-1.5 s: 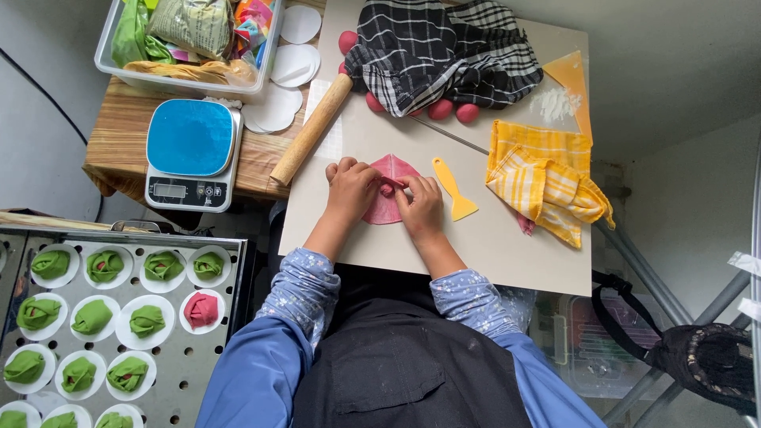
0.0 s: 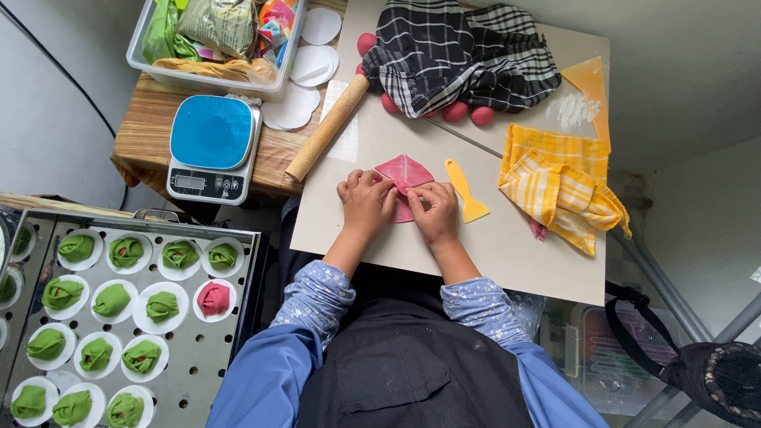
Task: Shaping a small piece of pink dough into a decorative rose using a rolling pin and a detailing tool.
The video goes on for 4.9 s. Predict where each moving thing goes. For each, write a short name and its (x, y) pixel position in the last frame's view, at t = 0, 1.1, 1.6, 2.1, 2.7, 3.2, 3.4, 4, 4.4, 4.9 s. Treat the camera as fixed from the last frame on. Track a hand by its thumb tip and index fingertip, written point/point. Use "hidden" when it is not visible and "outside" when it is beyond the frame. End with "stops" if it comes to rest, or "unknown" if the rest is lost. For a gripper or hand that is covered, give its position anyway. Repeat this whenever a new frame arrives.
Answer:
thin metal detailing stick: (466, 139) (466, 139) (466, 139) (466, 139) (466, 139) (466, 139) (460, 135) (460, 125) (420, 154) (416, 156)
right hand: (409, 192)/(408, 193) (410, 195)/(423, 179) (414, 194)/(425, 179) (413, 191)/(417, 191) (412, 189)/(413, 189) (427, 177)/(435, 164) (464, 151)/(473, 133) (450, 148)/(453, 144) (412, 166)/(415, 158) (409, 168)/(411, 161)

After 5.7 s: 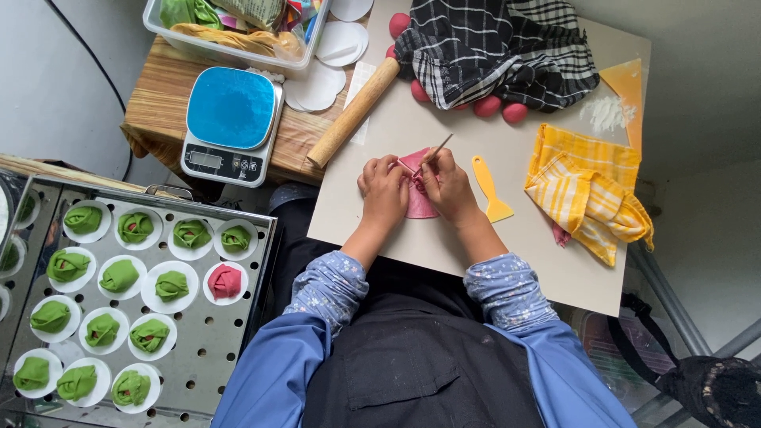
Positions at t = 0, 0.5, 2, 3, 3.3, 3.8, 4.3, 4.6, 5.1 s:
thin metal detailing stick: (434, 152) (428, 157) (447, 180) (460, 178) (470, 175) (467, 171) (454, 156) (455, 155) (439, 158)
right hand: (428, 165)/(427, 158) (421, 169)/(422, 165) (435, 186)/(434, 181) (449, 185)/(450, 179) (455, 179)/(458, 174) (455, 175)/(456, 171) (443, 164)/(443, 159) (444, 164)/(445, 158) (431, 168)/(430, 162)

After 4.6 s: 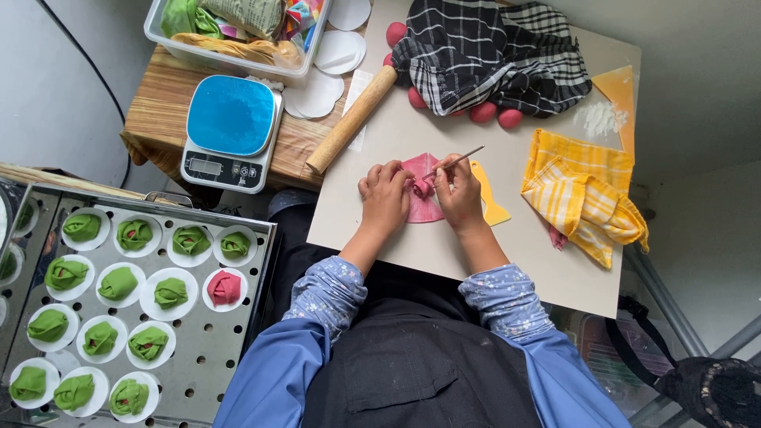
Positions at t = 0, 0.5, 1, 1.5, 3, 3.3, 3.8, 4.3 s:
thin metal detailing stick: (454, 160) (439, 164) (444, 164) (470, 170) (478, 179) stops
left hand: (404, 190)/(410, 179) (401, 190)/(408, 177) (396, 191)/(405, 170) (389, 187)/(398, 166) (388, 177)/(381, 176) (394, 180)/(392, 167) (404, 179)/(408, 165) (401, 188)/(399, 166)
right hand: (442, 170)/(443, 164) (430, 174)/(429, 168) (431, 173)/(430, 167) (474, 189)/(481, 177) (441, 214)/(442, 210) (444, 212)/(445, 207) (418, 171)/(400, 158) (419, 169)/(415, 169)

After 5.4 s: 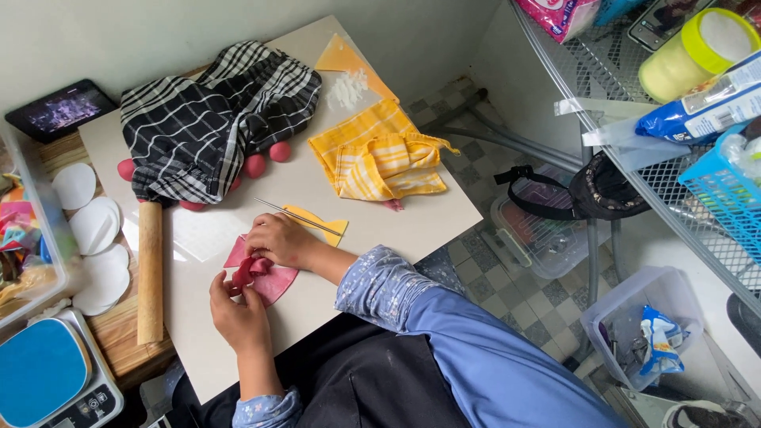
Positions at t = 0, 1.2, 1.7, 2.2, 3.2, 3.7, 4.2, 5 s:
left hand: (243, 290)/(224, 273) (254, 287)/(221, 271) (256, 295)/(224, 276) (257, 292)/(223, 279) (276, 301)/(258, 284) (283, 303)/(253, 289) (273, 285)/(226, 264) (285, 281)/(231, 258)
right hand: (250, 256)/(248, 253) (252, 254)/(252, 257) (258, 261)/(260, 262) (261, 257)/(265, 261) (259, 251)/(263, 258) (261, 244)/(260, 248) (262, 249)/(262, 251) (258, 246)/(264, 255)

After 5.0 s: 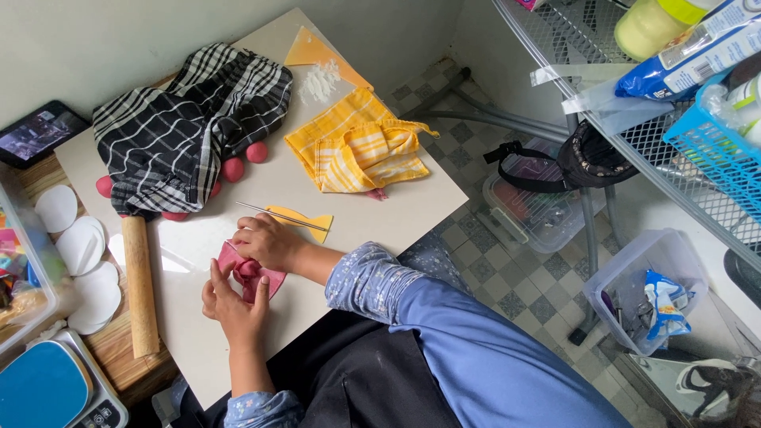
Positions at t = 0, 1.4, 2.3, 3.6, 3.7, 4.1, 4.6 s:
thin metal detailing stick: (282, 216) (287, 221) (248, 268) (247, 271) (248, 266) (279, 191) (304, 181)
left hand: (267, 279)/(210, 261) (260, 292)/(195, 289) (263, 308)/(213, 293) (258, 309)/(211, 297) (257, 309)/(212, 297) (259, 308)/(219, 293) (254, 300)/(217, 288)
right hand: (238, 247)/(245, 255) (301, 230)/(309, 223) (233, 292)/(234, 287) (230, 302)/(229, 300) (230, 298)/(228, 295) (291, 217)/(286, 203) (276, 240)/(253, 235)

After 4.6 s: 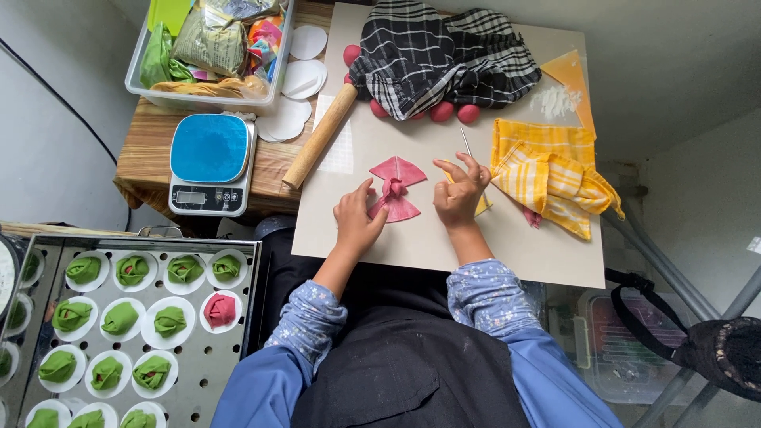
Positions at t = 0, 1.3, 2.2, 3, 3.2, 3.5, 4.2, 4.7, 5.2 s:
thin metal detailing stick: (473, 164) (473, 164) (473, 164) (473, 164) (479, 158) (469, 163) (409, 178) (403, 170) (407, 161)
left hand: (387, 211)/(372, 180) (406, 175)/(403, 164) (405, 163)/(408, 161) (377, 167)/(390, 161) (364, 181)/(380, 165) (363, 178)/(376, 165) (364, 191)/(381, 168) (376, 177)/(386, 155) (383, 161)/(391, 137)
right hand: (441, 183)/(432, 166) (428, 170)/(434, 160) (422, 168)/(420, 173) (457, 186)/(466, 180) (476, 186)/(488, 175) (483, 179)/(489, 180) (420, 196)/(417, 175) (413, 191)/(422, 170) (415, 178)/(425, 152)

